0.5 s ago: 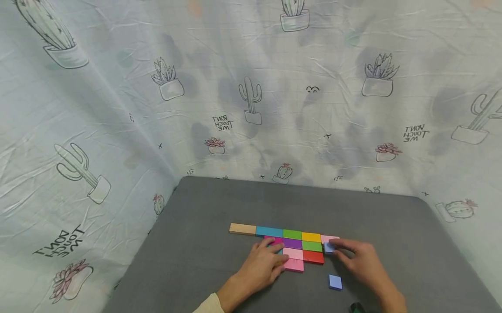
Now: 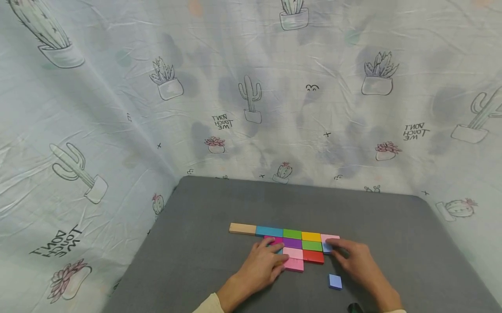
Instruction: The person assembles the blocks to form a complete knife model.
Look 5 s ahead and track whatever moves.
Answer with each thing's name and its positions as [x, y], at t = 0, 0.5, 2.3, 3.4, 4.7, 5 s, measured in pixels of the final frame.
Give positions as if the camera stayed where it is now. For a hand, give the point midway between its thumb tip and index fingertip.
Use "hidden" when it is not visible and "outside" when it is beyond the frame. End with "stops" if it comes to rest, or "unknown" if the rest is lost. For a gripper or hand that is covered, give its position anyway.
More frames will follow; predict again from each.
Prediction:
small light blue square block: [335, 281] [335, 281] [335, 281] [334, 281] [313, 267] [313, 267]
right hand: [328, 252] [327, 251] [337, 278] [335, 287] [313, 272] [313, 270]

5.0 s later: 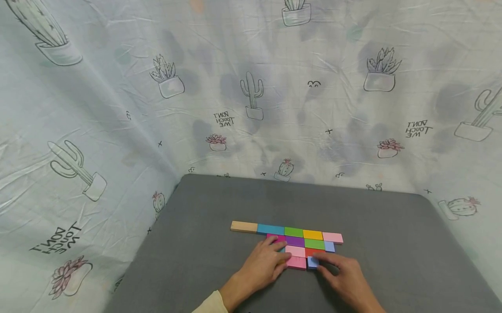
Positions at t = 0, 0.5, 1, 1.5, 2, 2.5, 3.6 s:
right hand: [313, 266] [312, 267] [310, 270] [310, 269] [309, 269] [339, 246] unknown

